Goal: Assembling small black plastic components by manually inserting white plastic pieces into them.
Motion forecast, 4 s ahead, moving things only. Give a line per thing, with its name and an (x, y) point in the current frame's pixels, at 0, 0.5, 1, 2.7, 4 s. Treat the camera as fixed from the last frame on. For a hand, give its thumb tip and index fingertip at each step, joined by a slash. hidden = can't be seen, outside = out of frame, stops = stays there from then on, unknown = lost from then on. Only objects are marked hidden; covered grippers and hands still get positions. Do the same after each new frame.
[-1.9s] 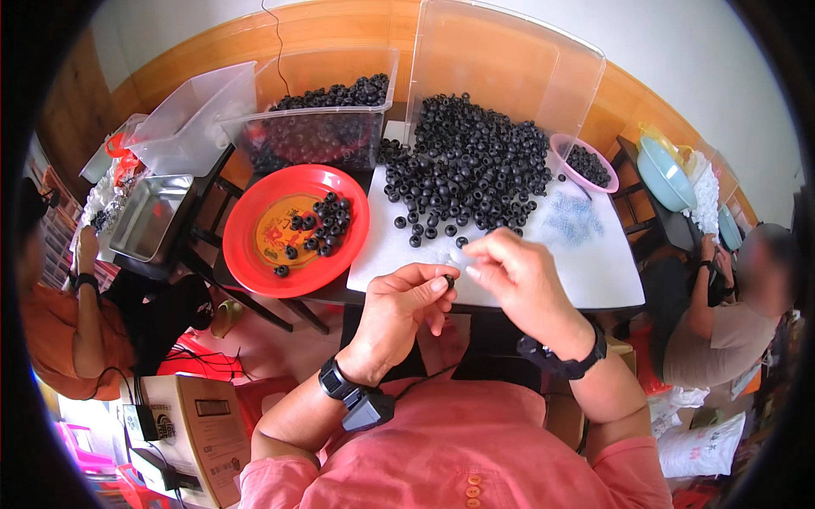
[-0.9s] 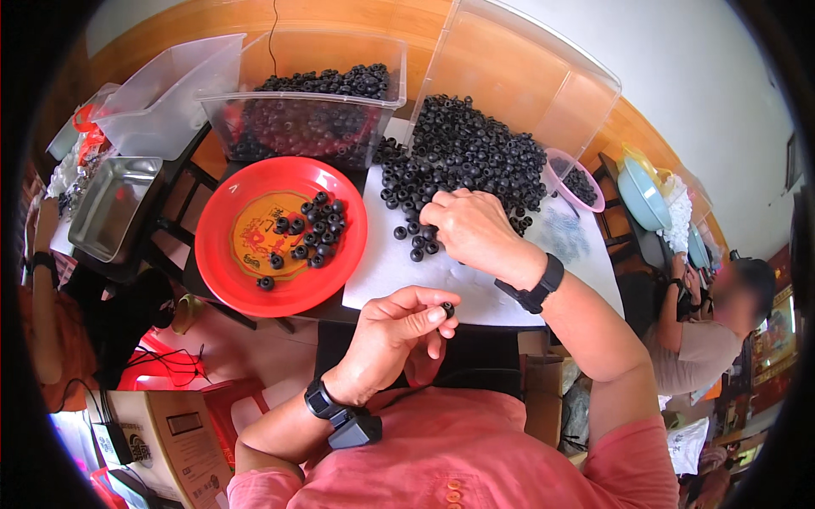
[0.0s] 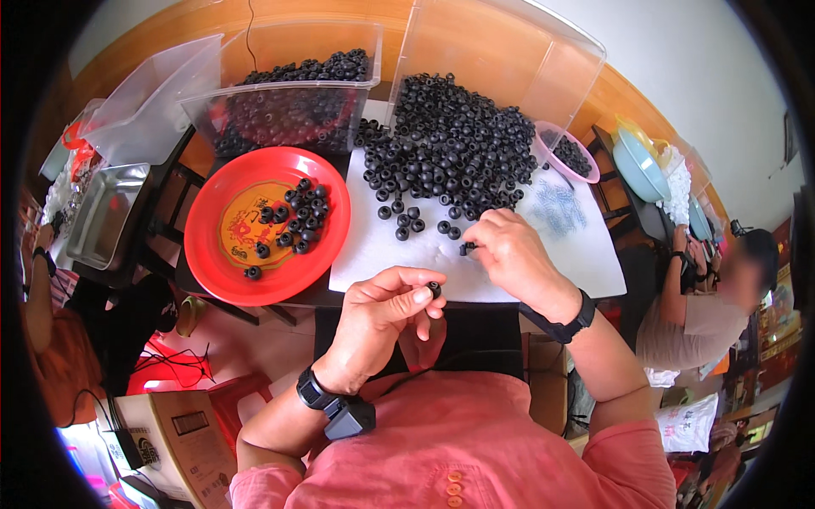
black plastic bead: (434, 289) (433, 290) (451, 271) hidden (467, 269)
left hand: (423, 290)/(439, 280) (426, 291)/(433, 277) (444, 268)/(453, 259) unknown
right hand: (482, 250)/(474, 242) (474, 258)/(475, 255) (479, 264)/(475, 259) (492, 272)/(493, 269) (480, 260)/(484, 256)

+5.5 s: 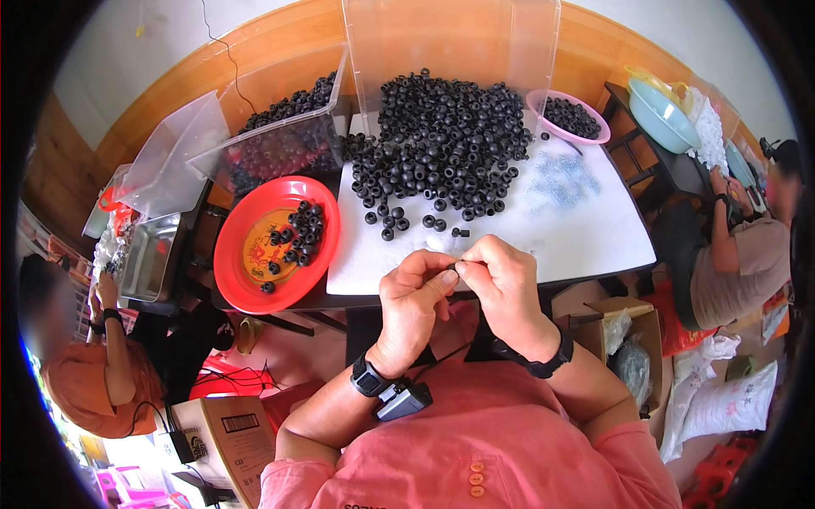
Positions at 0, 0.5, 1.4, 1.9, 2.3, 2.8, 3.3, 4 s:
black plastic bead: (453, 270) (455, 274) (445, 290) hidden hidden hidden hidden hidden
left hand: (452, 272)/(455, 265) (447, 272)/(450, 265) (432, 286)/(436, 289) (411, 247)/(416, 218) (564, 276)/(553, 208) (533, 299)/(529, 235) (497, 295)/(513, 261) (481, 254)/(480, 254)
right hand: (463, 262)/(472, 265) (465, 273)/(470, 270) (435, 297)/(452, 288) (573, 222)/(581, 215) (570, 234)/(575, 212) (535, 253)/(542, 234) (524, 263)/(530, 249) (496, 262)/(496, 242)

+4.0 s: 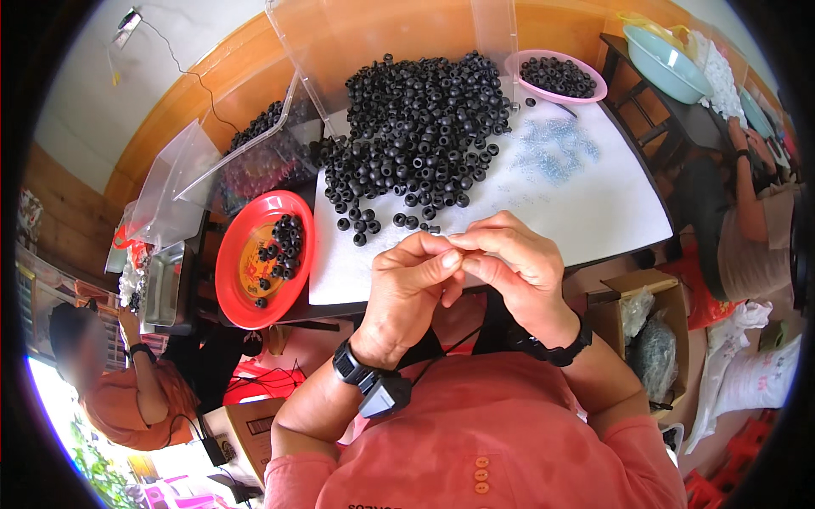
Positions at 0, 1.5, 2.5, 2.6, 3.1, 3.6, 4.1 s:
black plastic bead: hidden (428, 269) (427, 278) (424, 276) (405, 265) (384, 223) (402, 238)
left hand: (450, 251)/(451, 251) (419, 273)/(432, 253) (425, 282)/(433, 267) (419, 280)/(427, 267) (399, 270)/(409, 255) (376, 230)/(384, 214) (394, 247)/(401, 229)
right hand: (466, 259)/(460, 239) (443, 269)/(447, 259) (431, 276)/(431, 267) (424, 294)/(412, 273) (457, 227)/(452, 222) (403, 307)/(392, 300) (404, 316)/(408, 308)

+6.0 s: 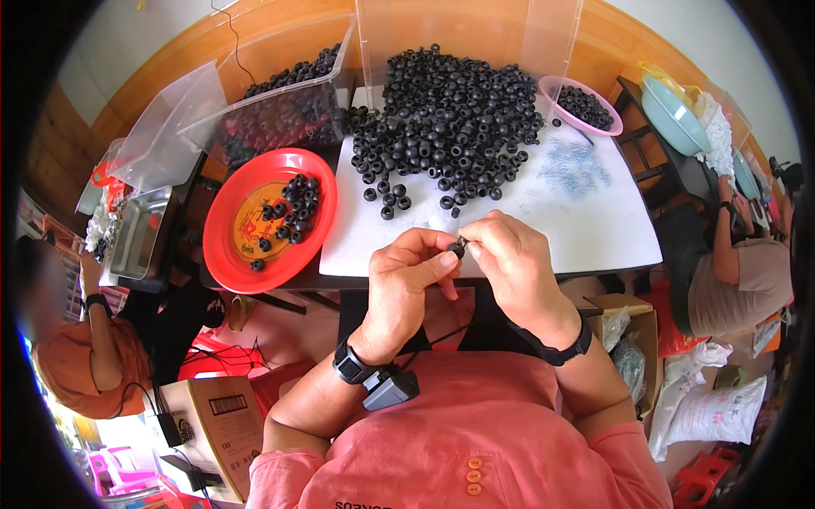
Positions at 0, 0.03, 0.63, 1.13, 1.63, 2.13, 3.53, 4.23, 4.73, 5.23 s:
black plastic bead: (456, 249) (457, 249) (460, 255) (456, 256) (464, 268) (441, 282) hidden hidden hidden hidden
left hand: (450, 253)/(453, 243) (451, 254)/(454, 243) (455, 261)/(457, 252) (448, 254)/(454, 247) (452, 270)/(459, 272) (434, 278)/(440, 286) (335, 198)/(330, 172) (537, 290)/(539, 215) (500, 317)/(514, 245) (497, 325)/(507, 255)
right hand: (475, 244)/(470, 238) (477, 245)/(470, 237) (475, 252)/(479, 247) (465, 260)/(473, 253) (460, 276)/(476, 268) (434, 287)/(453, 285) (456, 291)/(464, 286) (562, 232)/(571, 222) (563, 232)/(570, 227) (512, 232)/(510, 223)

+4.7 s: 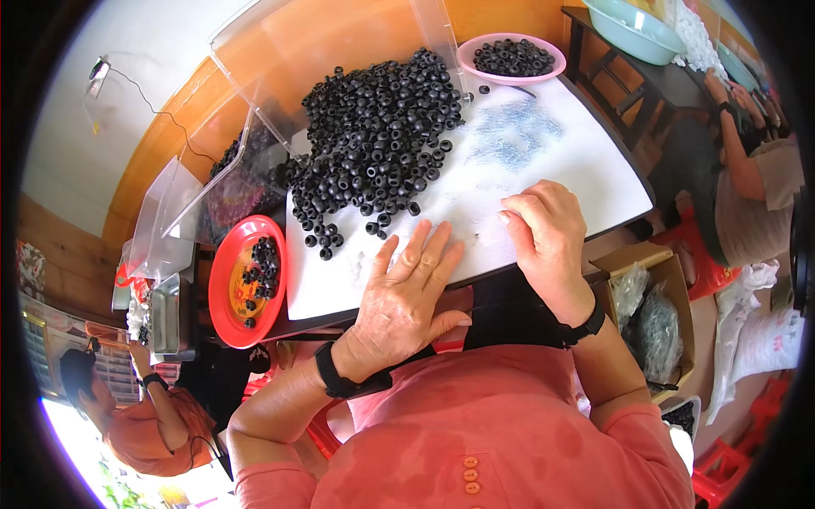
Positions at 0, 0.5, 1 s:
left hand: (465, 321)/(455, 246) (463, 330)/(449, 260) (358, 279)/(351, 265)
right hand: (509, 214)/(510, 207) (450, 233)/(442, 226) (455, 227)/(453, 224)

